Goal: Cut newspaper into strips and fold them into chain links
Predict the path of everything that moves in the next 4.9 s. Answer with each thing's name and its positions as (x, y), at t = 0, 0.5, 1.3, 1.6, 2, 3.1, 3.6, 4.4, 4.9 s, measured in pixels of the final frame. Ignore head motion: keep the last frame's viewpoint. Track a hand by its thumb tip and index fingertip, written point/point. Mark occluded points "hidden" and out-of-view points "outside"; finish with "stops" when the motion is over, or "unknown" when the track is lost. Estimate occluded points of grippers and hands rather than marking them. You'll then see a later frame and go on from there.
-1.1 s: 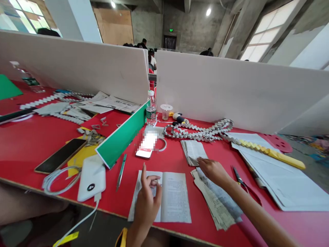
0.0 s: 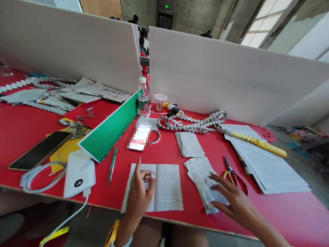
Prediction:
printed paper sheet: (191, 144) (191, 144) (191, 142) (193, 144) (207, 183) (212, 185) (212, 185) hidden hidden
printed paper sheet: hidden hidden hidden hidden (191, 143) (191, 143) (190, 144) (206, 178) (210, 182)
left hand: (152, 176)/(139, 158) (146, 157)/(135, 142) (150, 140)/(145, 134) (152, 142)/(148, 135) (153, 142)/(144, 134) (164, 150)/(165, 145) (165, 151)/(166, 148) stops
right hand: (212, 199)/(210, 190) (192, 157)/(187, 152) (199, 151)/(192, 149) (204, 155)/(191, 146) (211, 169)/(198, 157) (191, 157)/(184, 150) (193, 153)/(192, 154) (210, 203)/(204, 195) (192, 156)/(186, 152)

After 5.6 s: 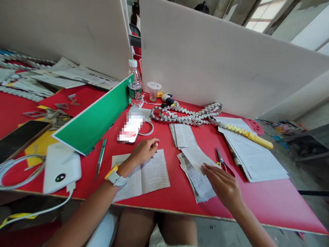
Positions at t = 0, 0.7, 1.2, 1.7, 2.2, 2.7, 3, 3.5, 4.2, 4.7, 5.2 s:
folded double-page printed sheet: (198, 159) (202, 172) (204, 168) (147, 206) (129, 209) (141, 190) (138, 189) (143, 180) (145, 183) (146, 182) (147, 174)
left hand: (157, 145)/(160, 142) (157, 146)/(160, 143) (188, 184)/(192, 157) (151, 233)/(163, 225) (139, 234)/outside (134, 221)/(148, 207) (124, 218)/(139, 203) (128, 202)/(141, 192) (127, 213)/(142, 202) (131, 209)/(146, 199) (133, 196)/(147, 188)
right hand: (210, 176)/(202, 168) (209, 185)/(202, 186) (221, 184)/(215, 178) (171, 238)/(169, 223) (155, 211)/(151, 208) (151, 202)/(152, 189) (167, 188)/(174, 174) (169, 186)/(171, 176) (170, 180)/(171, 167) (165, 167)/(161, 156) (162, 158)/(155, 151)

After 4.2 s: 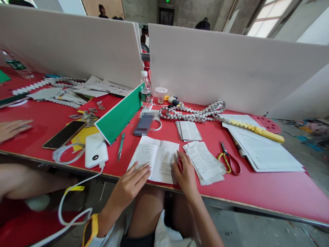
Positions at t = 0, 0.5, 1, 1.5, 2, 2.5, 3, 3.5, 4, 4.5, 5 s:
folded double-page printed sheet: (156, 160) (157, 161) (157, 156) (158, 153) (157, 150) stops
bunch of loose printed pages: hidden hidden (189, 130) (189, 130) (189, 130) (188, 128) (191, 133) (193, 131) (199, 125) (195, 131) (183, 126)
left hand: (143, 180)/(153, 175) (146, 178)/(156, 174) (147, 171)/(157, 167) (148, 167)/(157, 163) (148, 168)/(157, 161) (154, 165)/(161, 157) (152, 167)/(160, 158) (156, 167)/(164, 157) (159, 167)/(167, 156) (191, 128)/(191, 126) (176, 122)/(174, 121)
right hand: (176, 163)/(176, 152) (172, 154)/(168, 145) (169, 147)/(163, 142) (167, 149)/(163, 141) (189, 141)/(187, 132) (194, 137)/(190, 135) (200, 131)/(199, 132) (215, 110)/(210, 109) (215, 95)/(210, 95) (218, 106)/(211, 106) (218, 166)/(209, 159)

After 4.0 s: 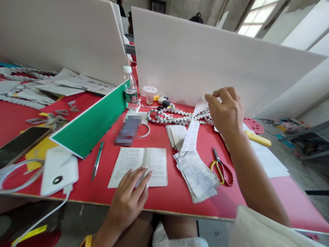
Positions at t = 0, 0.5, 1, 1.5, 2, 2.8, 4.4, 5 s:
bunch of loose printed pages: (192, 134) (187, 140) (174, 133) (176, 133) (176, 136) (177, 137) (181, 138) (176, 137)
single printed page: hidden hidden hidden hidden hidden hidden (183, 135) (206, 129)
left hand: (144, 188)/(154, 175) (183, 135)/(182, 133) (165, 129)/(163, 127) (168, 131)/(165, 127) (162, 126)/(163, 127) (161, 127)/(162, 129) (170, 132)/(170, 136) (172, 134)/(169, 136)
right hand: (210, 100)/(204, 100) (214, 115)/(205, 115) (213, 183)/(203, 179) (188, 148)/(194, 132) (189, 139)/(188, 138) (190, 138)/(190, 138) (191, 138)/(189, 136) (210, 139)/(205, 132)

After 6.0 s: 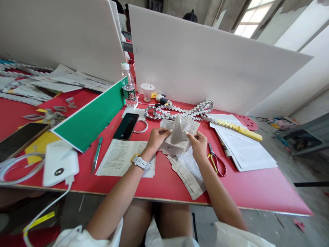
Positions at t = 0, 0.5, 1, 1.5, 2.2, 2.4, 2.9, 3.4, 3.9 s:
bunch of loose printed pages: (173, 137) (172, 134) (166, 131) (121, 146) (108, 154) (136, 163) (150, 171) (166, 167) (194, 167)
single printed page: (189, 130) (195, 131) (203, 131) (170, 165) (192, 168) (192, 169) (192, 169) (192, 169) hidden
folded printed sheet with handwriting: hidden hidden (185, 134) (133, 162) (119, 144) (147, 158) (169, 165) (205, 163) (228, 164)
left hand: (173, 130)/(171, 131) (172, 130)/(171, 132) (170, 126)/(167, 129) (125, 138)/(112, 141) (114, 139)/(87, 109) (146, 156)/(123, 127) (155, 162)/(146, 143) (161, 160)/(150, 146) (183, 163)/(180, 146)
right hand: (187, 132)/(194, 140) (188, 134)/(193, 142) (214, 124)/(210, 130) (170, 161)/(168, 163) (202, 164)/(204, 155) (187, 172)/(187, 156) (178, 166)/(177, 159) (212, 166)/(215, 164) (234, 171)/(234, 165)

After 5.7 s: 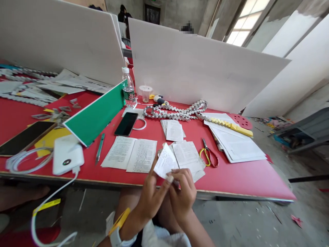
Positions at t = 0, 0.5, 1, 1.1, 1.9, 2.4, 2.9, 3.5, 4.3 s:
folded printed sheet with handwriting: (166, 162) (150, 165) (128, 165) (109, 155) (75, 163) (77, 164) (120, 159) (133, 153) (122, 151)
single printed page: hidden hidden hidden hidden (144, 155) (146, 151) (179, 140) (194, 148) (149, 149)
left hand: (169, 176)/(163, 159) (161, 190)/(158, 172) (119, 171)/(110, 159) (103, 167)/(88, 156) (78, 166)/(58, 156) (77, 166)/(55, 156) (120, 162)/(115, 148) (122, 153)/(107, 137) (146, 169)/(155, 158)
right hand: (173, 176)/(169, 178) (152, 180)/(162, 184) (155, 167)/(151, 167) (140, 173)/(142, 159) (139, 173)/(138, 168) (146, 167)/(143, 166) (190, 150)/(189, 148) (203, 158)/(204, 154) (157, 168)/(149, 166)

